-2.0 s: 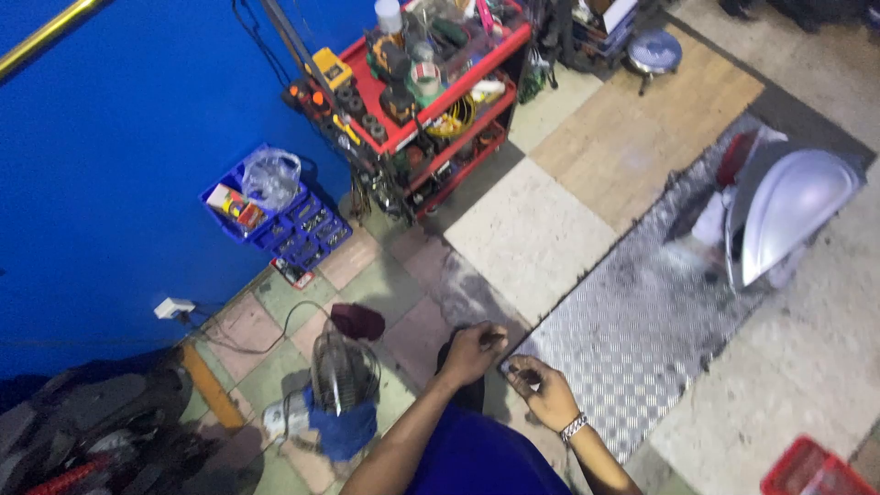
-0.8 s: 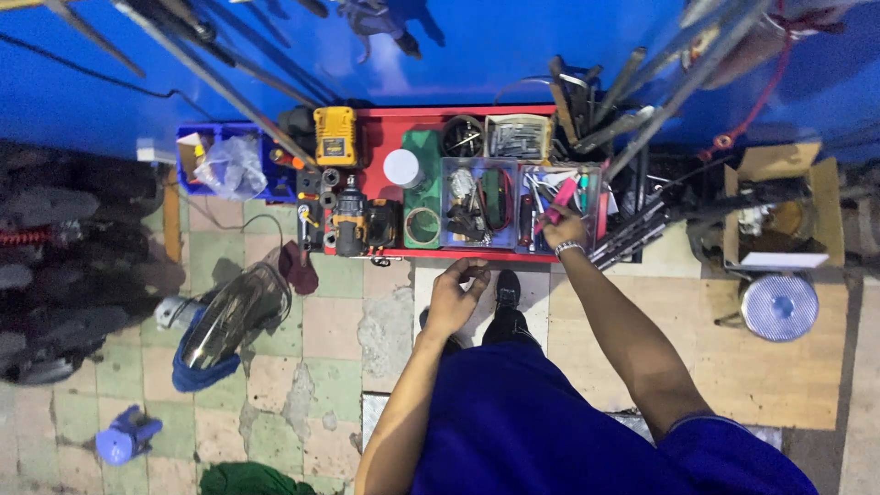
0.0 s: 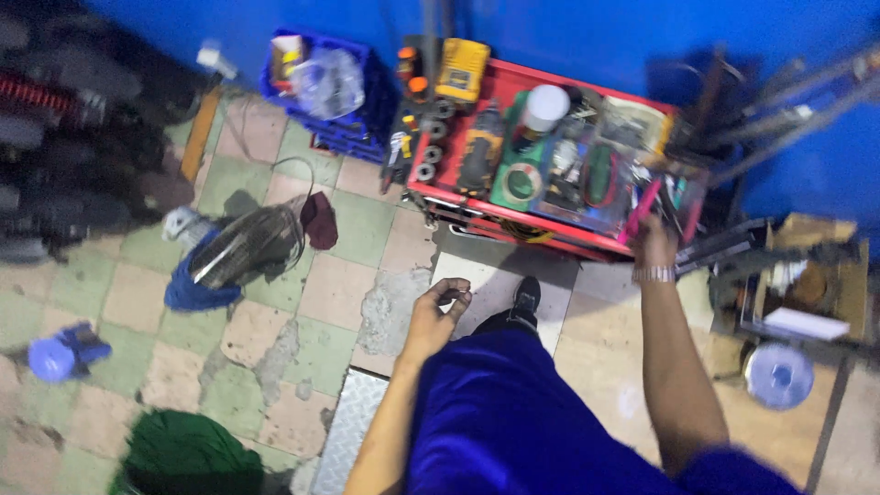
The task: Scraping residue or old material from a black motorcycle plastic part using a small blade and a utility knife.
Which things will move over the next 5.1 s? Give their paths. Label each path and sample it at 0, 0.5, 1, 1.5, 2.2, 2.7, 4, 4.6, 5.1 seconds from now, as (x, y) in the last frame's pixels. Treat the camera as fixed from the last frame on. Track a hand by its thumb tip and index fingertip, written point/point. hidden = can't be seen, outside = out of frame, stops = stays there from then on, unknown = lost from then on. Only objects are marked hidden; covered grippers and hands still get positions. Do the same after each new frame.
pink utility knife handle: (642, 209) (276, 368) (82, 429) outside outside outside outside outside (121, 493)
silver snap-off blade: hidden hidden (53, 418) outside outside outside hidden outside (126, 489)
left hand: (472, 296)/(469, 287) (219, 386)/(217, 359) (12, 458)/(15, 451) outside outside outside outside outside (123, 488)/(121, 483)
right hand: (642, 212)/(639, 216) (291, 371)/(288, 376) (121, 406)/(137, 400) outside outside outside outside outside (142, 457)/(145, 453)

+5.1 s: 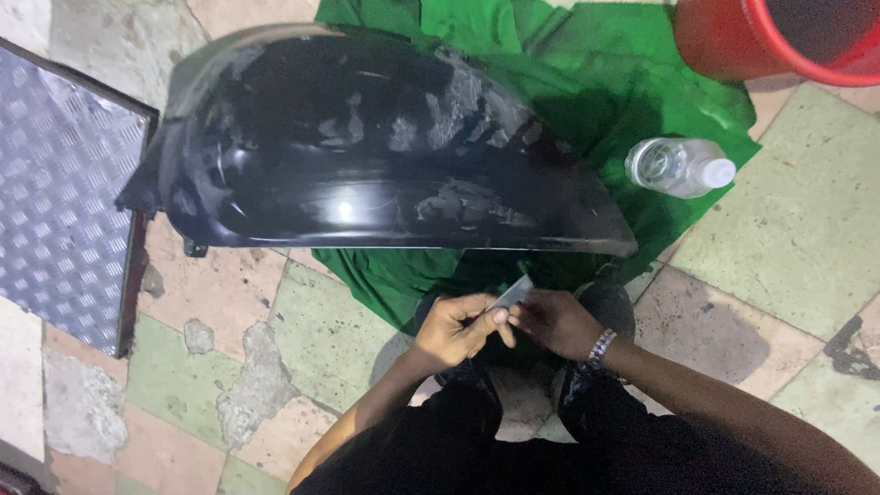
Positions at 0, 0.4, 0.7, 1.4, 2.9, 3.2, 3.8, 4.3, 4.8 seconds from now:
pink utility knife handle: (547, 263) (515, 320) stops
silver snap-off blade: (510, 296) (525, 245) (534, 212) (470, 186) (451, 265) (453, 265) (437, 240) (432, 229) (439, 233)
black motorcycle plastic panel: (371, 144) (371, 144) (371, 144) (376, 165) (381, 160) stops
left hand: (506, 312)/(517, 322) (524, 300)/(517, 309) (513, 295)/(510, 273) (454, 256)/(450, 254) (443, 264)/(431, 274) (433, 265)/(441, 279) (419, 252)/(398, 238) (434, 248)/(430, 260) (431, 246)/(435, 257)
right hand: (517, 314)/(517, 313) (524, 283)/(519, 278) (546, 210)/(534, 199) (486, 178)/(478, 172) (464, 276)/(464, 272) (470, 269)/(477, 305) (471, 245)/(452, 225) (474, 239)/(445, 229) (473, 252)/(451, 235)

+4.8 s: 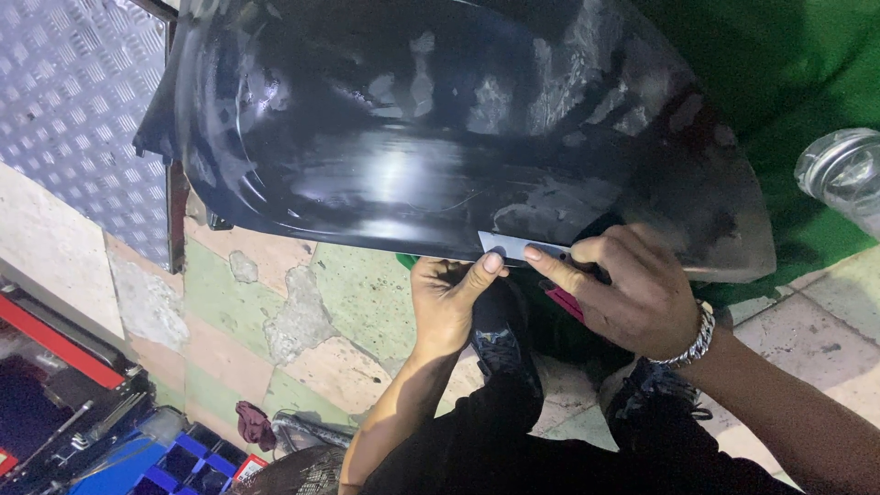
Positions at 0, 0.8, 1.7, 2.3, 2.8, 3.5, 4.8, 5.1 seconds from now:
silver snap-off blade: (517, 247) (518, 239) (522, 241) (524, 243) (522, 244) (531, 204) (559, 209) (545, 209)
left hand: (502, 258)/(504, 270) (502, 246)/(496, 250) (507, 247)/(498, 236) (509, 250)/(499, 241) (509, 251)/(495, 248) (507, 250)/(498, 239) stops
right hand: (559, 281)/(533, 254) (569, 267)/(534, 246) (575, 262)/(537, 246) (568, 266)/(540, 248) (564, 265)/(546, 232) (582, 224)/(541, 193) (597, 233)/(575, 203) (588, 228)/(556, 202)

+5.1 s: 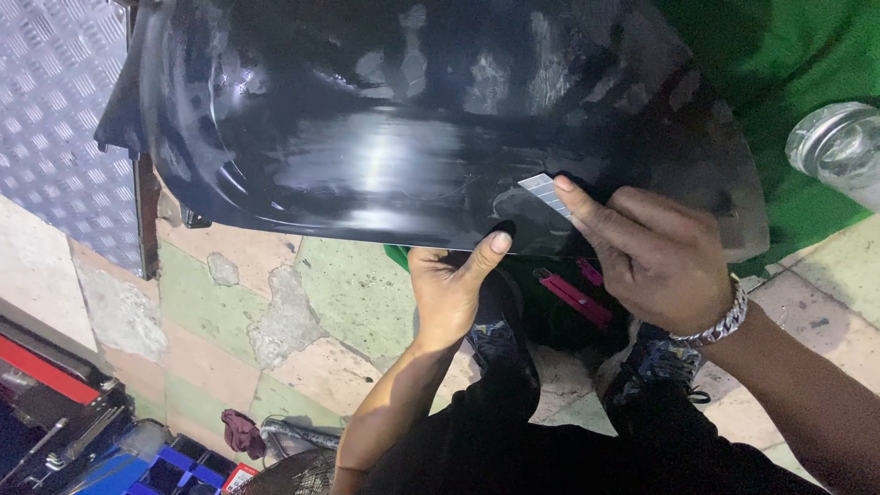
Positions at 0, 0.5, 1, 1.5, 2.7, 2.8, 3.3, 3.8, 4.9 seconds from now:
silver snap-off blade: (546, 194) (526, 185) (517, 179) (525, 185) (508, 186) (497, 187) (509, 184) (509, 189) (509, 206)
black motorcycle plastic panel: (437, 117) (438, 115) (444, 109) (443, 110) (443, 111) (443, 109) (445, 110) (439, 111) (431, 100)
left hand: (507, 235)/(498, 224) (506, 234)/(498, 229) (502, 232)/(487, 265) (502, 230)/(484, 264) (500, 232)/(482, 260) (501, 232)/(481, 272) (503, 233)/(492, 247) (500, 234)/(492, 225) (501, 235)/(487, 242)
right hand: (590, 212)/(558, 186) (574, 212)/(543, 174) (550, 209)/(532, 167) (572, 215)/(537, 176) (555, 199)/(518, 173) (542, 206)/(506, 177) (565, 197)/(521, 174) (561, 211)/(514, 180) (572, 223)/(520, 198)

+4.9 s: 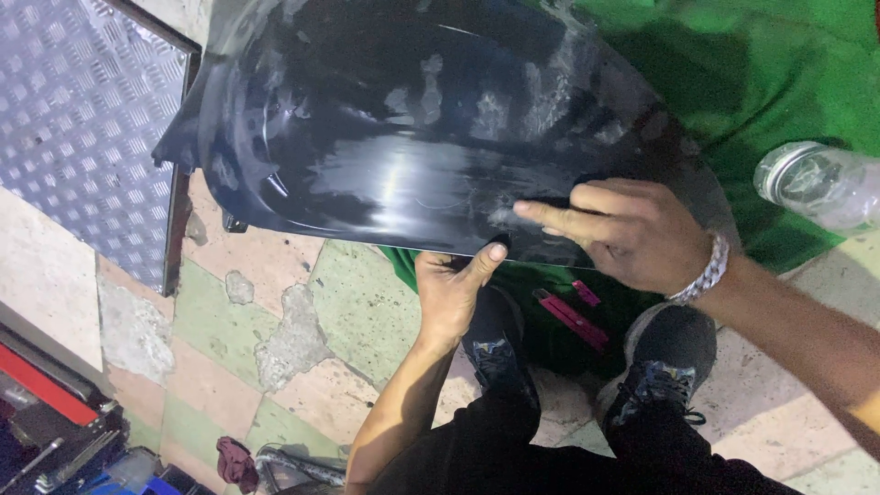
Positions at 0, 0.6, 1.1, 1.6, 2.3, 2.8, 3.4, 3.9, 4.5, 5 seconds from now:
silver snap-off blade: (512, 216) (516, 210) (515, 214) (518, 213) (516, 207) (511, 209) (539, 268) (617, 233) (762, 289) (593, 207)
black motorcycle plastic panel: (447, 131) (447, 132) (446, 133) (448, 130) (447, 133) (446, 131) (445, 130) (455, 135) (466, 131) (466, 132)
left hand: (504, 244)/(492, 251) (506, 245)/(498, 245) (506, 245)/(491, 261) (507, 243)/(486, 268) (504, 245)/(495, 247) (506, 242)/(481, 271) (476, 260)/(481, 286) (558, 289)/(501, 179) (556, 276)/(566, 269) (530, 256)/(531, 259)
right hand: (566, 230)/(521, 209) (566, 221)/(521, 200) (568, 221)/(521, 205) (575, 237)/(525, 204) (569, 217)/(522, 199) (580, 227)/(516, 197) (574, 279)/(535, 247) (637, 266)/(631, 221) (801, 333)/(757, 254) (624, 236)/(611, 201)

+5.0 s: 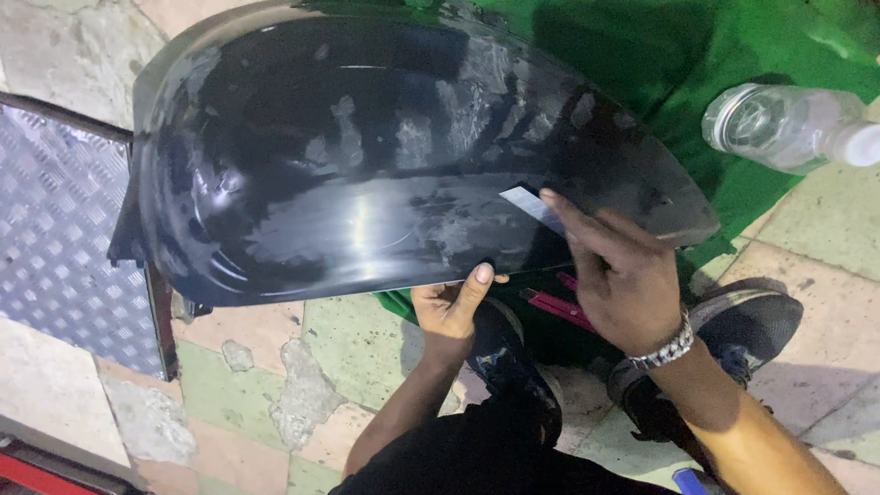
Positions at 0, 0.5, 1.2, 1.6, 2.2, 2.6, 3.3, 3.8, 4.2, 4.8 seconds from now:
silver snap-off blade: (532, 208) (520, 199) (531, 182) (527, 193) (485, 202) (519, 198) (522, 180) (543, 189) (543, 189) (495, 186)
black motorcycle plastic panel: (392, 162) (398, 162) (410, 157) (406, 158) (404, 160) (401, 156) (406, 154) (397, 153) stops
left hand: (488, 268)/(492, 269) (487, 276)/(471, 253) (486, 270)/(489, 278) (486, 273)/(487, 279) (486, 273)/(488, 279) (488, 269)/(491, 282) (486, 273)/(479, 266) (487, 272)/(480, 261) (490, 273)/(488, 271) (485, 271)/(485, 272)
right hand: (570, 230)/(547, 198) (570, 225)/(526, 179) (574, 207)/(539, 163) (554, 221)/(533, 174) (535, 231)/(499, 188) (571, 213)/(531, 184) (559, 193)/(563, 197) (549, 200)/(540, 152) (551, 202)/(540, 154) (515, 203)/(489, 149)

